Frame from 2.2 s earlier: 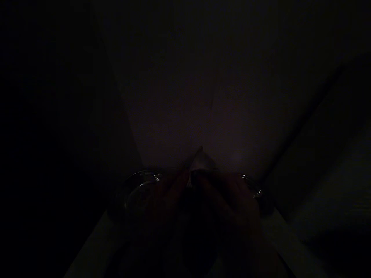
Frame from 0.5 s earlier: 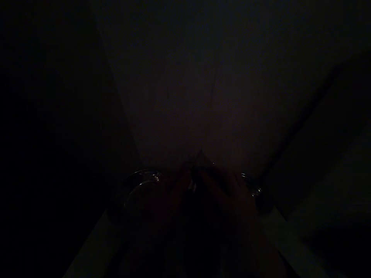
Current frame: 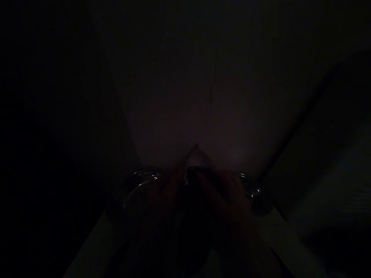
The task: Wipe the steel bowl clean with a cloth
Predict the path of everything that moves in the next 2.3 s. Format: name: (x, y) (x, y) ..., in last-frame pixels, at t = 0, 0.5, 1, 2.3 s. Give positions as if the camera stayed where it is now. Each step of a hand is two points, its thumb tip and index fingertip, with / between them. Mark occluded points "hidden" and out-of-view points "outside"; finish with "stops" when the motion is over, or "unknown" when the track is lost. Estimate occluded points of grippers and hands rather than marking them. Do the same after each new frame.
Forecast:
left hand: (177, 174)/(181, 176) (178, 167)/(183, 176) (177, 165)/(181, 173) (180, 166)/(185, 176)

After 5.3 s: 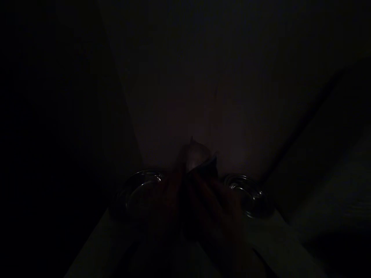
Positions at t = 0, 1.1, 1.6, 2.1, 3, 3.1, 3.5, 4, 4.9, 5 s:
small steel bowl: (198, 161) (203, 165) (207, 166) (205, 166) (202, 164) (200, 163) (199, 165) (206, 167) (206, 171) (206, 171)
dark cloth: (196, 198) (193, 213) (194, 215) (196, 213) (196, 211) (193, 210) (191, 213) (196, 214) stops
right hand: (197, 202)/(188, 184) (202, 196)/(192, 179) (208, 191)/(198, 173) (203, 196)/(193, 178) (202, 201)/(193, 182) (200, 203)/(191, 185) (200, 206)/(191, 188) (210, 193)/(204, 176) stops

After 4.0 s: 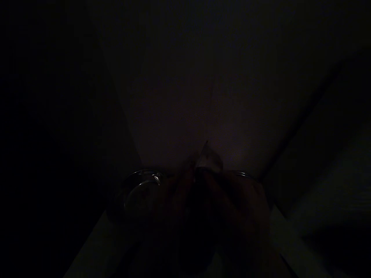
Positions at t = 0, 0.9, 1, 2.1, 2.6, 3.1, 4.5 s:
small steel bowl: (208, 165) (207, 170) (207, 169) (205, 167) (203, 167) (201, 165) (197, 163)
dark cloth: (198, 215) (200, 216) (199, 216) (201, 215) (199, 216) (196, 216) (192, 210)
left hand: (191, 171)/(194, 175) (187, 174)/(188, 176) (185, 176)/(186, 177) (187, 172)/(187, 174) (182, 174)/(183, 173) (180, 181)/(180, 174) (177, 168)/(182, 170)
right hand: (212, 192)/(205, 174) (212, 188)/(205, 172) (211, 189)/(205, 173) (211, 189)/(205, 173) (211, 191)/(205, 175) (209, 196)/(204, 181) (207, 197)/(201, 181)

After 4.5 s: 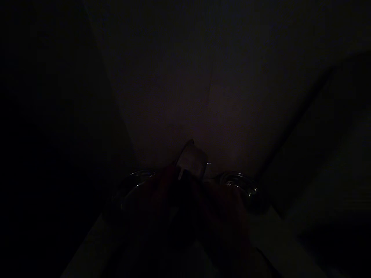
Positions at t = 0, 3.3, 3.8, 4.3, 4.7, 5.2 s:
small steel bowl: (192, 164) (200, 166) (201, 168) (202, 170) (204, 172) (203, 174)
dark cloth: (185, 210) (188, 215) (189, 215) (189, 216) (193, 217) (195, 218)
left hand: (172, 169)/(177, 171) (181, 173)/(186, 179) (185, 173)/(191, 171) (182, 177)/(190, 177) (185, 182)/(187, 189) (184, 179)/(186, 190)
right hand: (201, 198)/(195, 182) (194, 199)/(186, 184) (194, 199)/(186, 184) (197, 198)/(188, 182) (202, 188)/(198, 173) (203, 188)/(197, 173)

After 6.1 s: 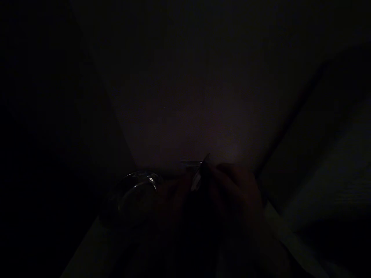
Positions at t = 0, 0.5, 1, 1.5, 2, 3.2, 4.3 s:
small steel bowl: (205, 175) (203, 173) (203, 172) (201, 172) (198, 169) (196, 162) (196, 164)
dark cloth: (201, 218) (194, 218) (196, 218) (195, 219) (196, 216) (195, 211) (198, 210)
left hand: (189, 181)/(189, 181) (185, 175)/(191, 185) (187, 176)/(189, 185) (182, 175)/(186, 185) (182, 174)/(185, 184) (181, 175)/(186, 184) (181, 172)/(188, 182)
right hand: (212, 182)/(204, 168) (205, 190)/(199, 173) (204, 192)/(197, 176) (206, 190)/(198, 176) (197, 201)/(190, 186) (205, 196)/(198, 178) (201, 197)/(193, 180)

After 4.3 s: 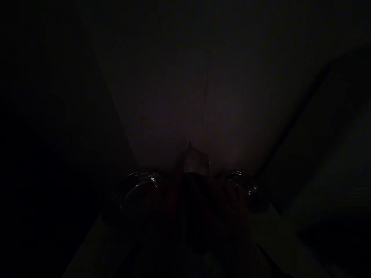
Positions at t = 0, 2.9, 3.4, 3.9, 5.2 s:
small steel bowl: (195, 164) (186, 161) (191, 161) (196, 165) (198, 165)
dark cloth: (197, 210) (186, 210) (189, 209) (195, 213) (205, 216)
left hand: (181, 171)/(187, 182) (178, 168)/(177, 164) (174, 168)/(180, 176) (178, 166)/(181, 179) (170, 166)/(175, 169)
right hand: (200, 197)/(192, 180) (196, 200)/(189, 182) (202, 194)/(194, 174) (205, 189)/(197, 170) (204, 184)/(200, 178)

